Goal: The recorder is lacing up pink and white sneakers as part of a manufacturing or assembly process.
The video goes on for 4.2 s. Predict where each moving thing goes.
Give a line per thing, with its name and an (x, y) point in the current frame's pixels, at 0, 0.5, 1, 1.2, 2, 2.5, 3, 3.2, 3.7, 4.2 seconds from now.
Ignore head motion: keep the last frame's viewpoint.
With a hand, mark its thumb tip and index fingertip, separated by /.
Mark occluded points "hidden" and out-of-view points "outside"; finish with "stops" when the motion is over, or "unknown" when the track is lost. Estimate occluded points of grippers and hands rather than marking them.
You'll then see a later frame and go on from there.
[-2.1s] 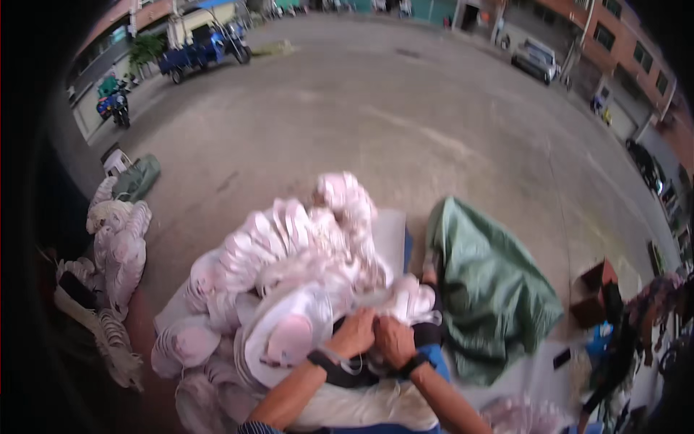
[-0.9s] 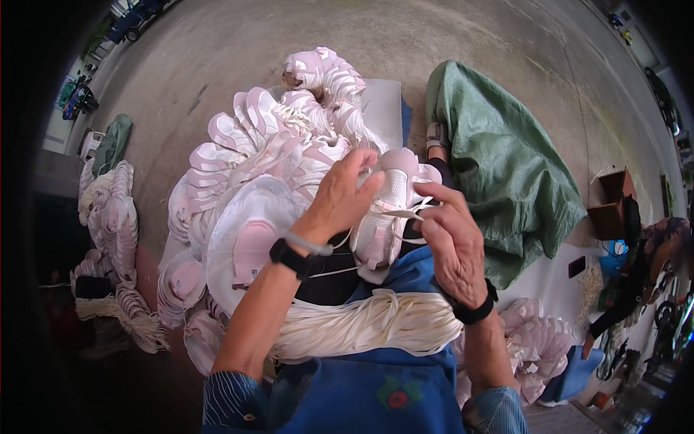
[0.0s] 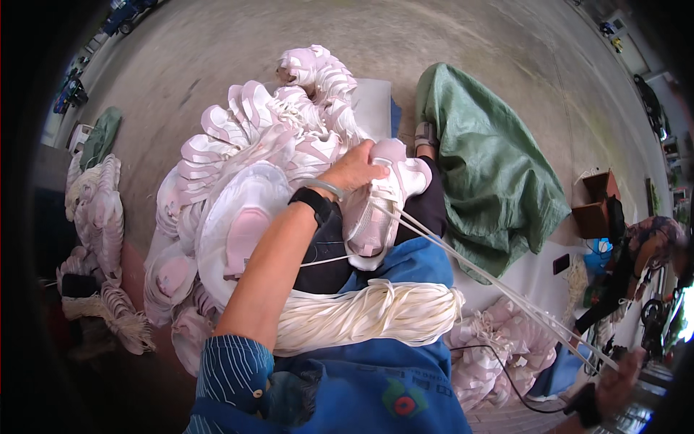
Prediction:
white shoelace: (434, 239) (397, 219) (384, 203) (379, 203) (379, 209) (379, 211) (376, 210) (376, 209) (377, 211) (378, 219)
left hand: (385, 171)/(377, 153) (367, 202)/(366, 195) (368, 199)/(366, 194) (360, 199)/(360, 197) (360, 195)/(351, 192) (369, 260)/(365, 262) (360, 247)/(370, 249) (359, 239)/(372, 235) (363, 235)/(374, 229) (352, 239)/(370, 242)
right hand: (641, 358)/(635, 356) (415, 247)/(416, 239) (384, 222)/(388, 217) (380, 224)/(385, 222) (381, 235)/(386, 234) (393, 229)/(399, 232) (391, 233)/(404, 230) (385, 239)/(399, 233) (396, 242)/(405, 242) (372, 273)/(372, 282)

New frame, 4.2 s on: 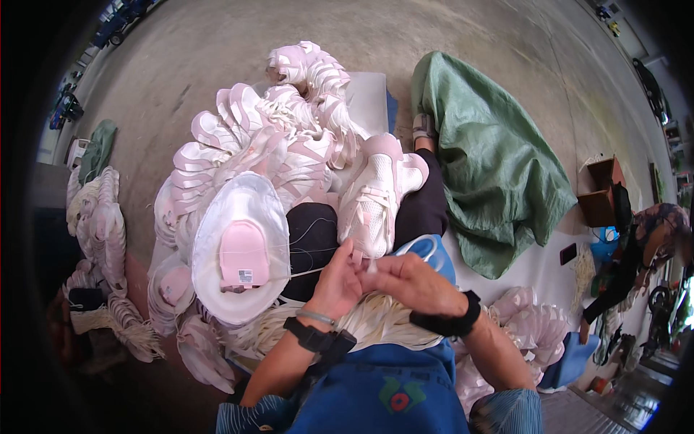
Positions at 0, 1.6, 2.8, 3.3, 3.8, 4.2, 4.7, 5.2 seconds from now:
white shoelace: (373, 221) (349, 262) (361, 227) (366, 232) (368, 215) (364, 221) (367, 239) (379, 208)
left hand: (347, 243)/(367, 244) (344, 295)/(360, 315) (344, 253)/(346, 239) (349, 249)/(357, 255) (275, 236)/(285, 263) (312, 250)/(326, 272) (376, 305)/(375, 301) (285, 286)/(295, 300)

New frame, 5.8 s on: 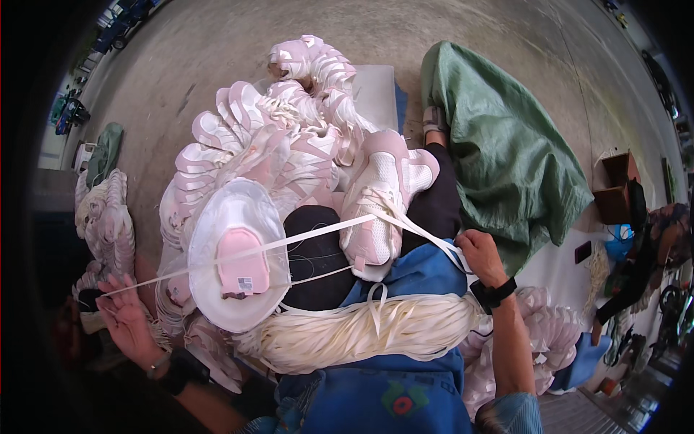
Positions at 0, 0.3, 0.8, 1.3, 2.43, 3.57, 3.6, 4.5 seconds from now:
left hand: (101, 308)/(101, 298) (185, 272)/(187, 254) (344, 242)/(335, 238) (332, 246)/(328, 246) (339, 224)/(337, 223) (345, 209)/(343, 213) (344, 209)/(343, 214) (347, 207)/(345, 199)
right hand: (460, 237)/(459, 243) (445, 215)/(446, 212) (412, 222)/(412, 219) (421, 220)/(419, 214) (411, 224)/(411, 221) (407, 222)/(409, 223) (406, 221)/(409, 223) (400, 226)/(404, 226)

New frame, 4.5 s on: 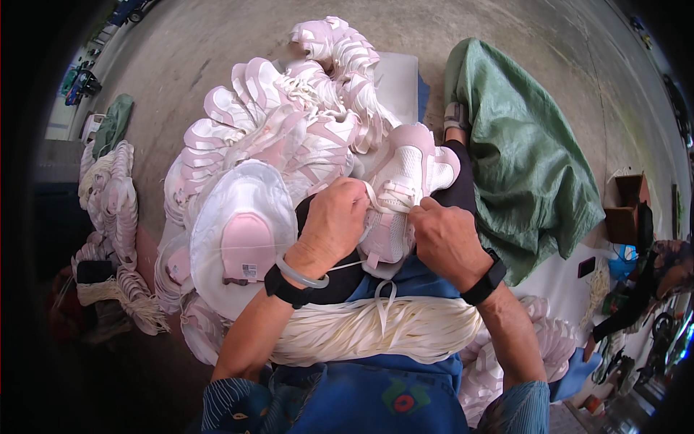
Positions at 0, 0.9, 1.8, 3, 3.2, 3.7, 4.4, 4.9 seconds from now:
white shoelace: (391, 200) (399, 197) (400, 195) (396, 207) (406, 212) (397, 210) (396, 204) (397, 198)
left hand: (365, 199)/(363, 191) (367, 231)/(365, 195) (368, 228)/(368, 203) (366, 223)/(369, 210) (372, 248)/(388, 232) (379, 302)/(386, 294) (372, 236)/(374, 226) (372, 224)/(378, 211)
right hand: (418, 225)/(422, 225) (410, 237)/(419, 224) (412, 233)/(413, 224) (391, 259)/(399, 260) (392, 284)/(397, 281) (412, 270)/(404, 250) (408, 229)/(410, 225) (404, 222)/(405, 222)

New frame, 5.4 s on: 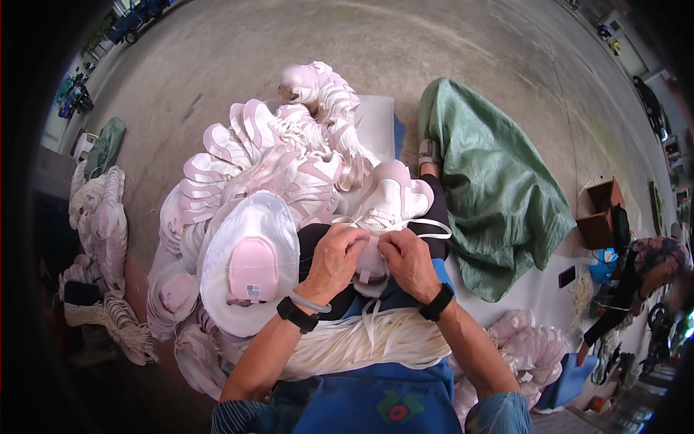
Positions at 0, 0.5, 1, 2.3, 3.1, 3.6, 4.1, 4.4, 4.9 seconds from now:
white shoelace: (378, 224) (378, 223) (379, 221) (379, 221) (370, 228) (374, 234) (375, 241) (373, 238) (376, 232)
left hand: (361, 245)/(366, 234) (362, 244)/(367, 233) (363, 243)/(365, 232) (364, 244)/(367, 234) (333, 252)/(333, 246) (336, 244)/(339, 245) (359, 273)/(352, 276) (344, 293)/(341, 292) (347, 319)/(344, 319)
right hand: (384, 245)/(383, 243) (385, 244)/(388, 244) (385, 243)/(382, 245) (385, 244)/(387, 243) (377, 253)/(377, 246) (347, 288)/(351, 287) (280, 381)/(274, 375) (347, 301)/(344, 295) (354, 277)/(348, 271)

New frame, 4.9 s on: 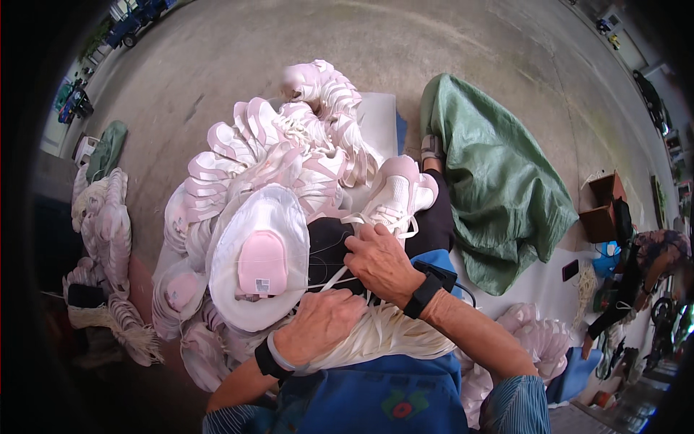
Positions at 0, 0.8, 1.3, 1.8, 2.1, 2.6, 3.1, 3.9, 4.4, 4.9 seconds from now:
white shoelace: (382, 224) (384, 236) (379, 240) (380, 235) (379, 234) (369, 238) (321, 242) (375, 219) stops
left hand: (355, 310)/(351, 310) (218, 281)/(239, 303) (126, 282)/(127, 285) (342, 251)/(349, 246) (365, 259)/(374, 255) (351, 261)/(362, 250) (109, 252)/(111, 227) (367, 237)/(363, 234) (357, 236)/(358, 233) (360, 233)/(358, 231)
right hand: (360, 269)/(355, 263) (554, 266)/(541, 264) (602, 274)/(599, 261) (418, 251)/(407, 243) (398, 256)/(389, 253) (367, 256)/(365, 244) (419, 257)/(414, 253) (389, 237)/(390, 233) (385, 238)/(385, 235) (386, 237)/(385, 232)

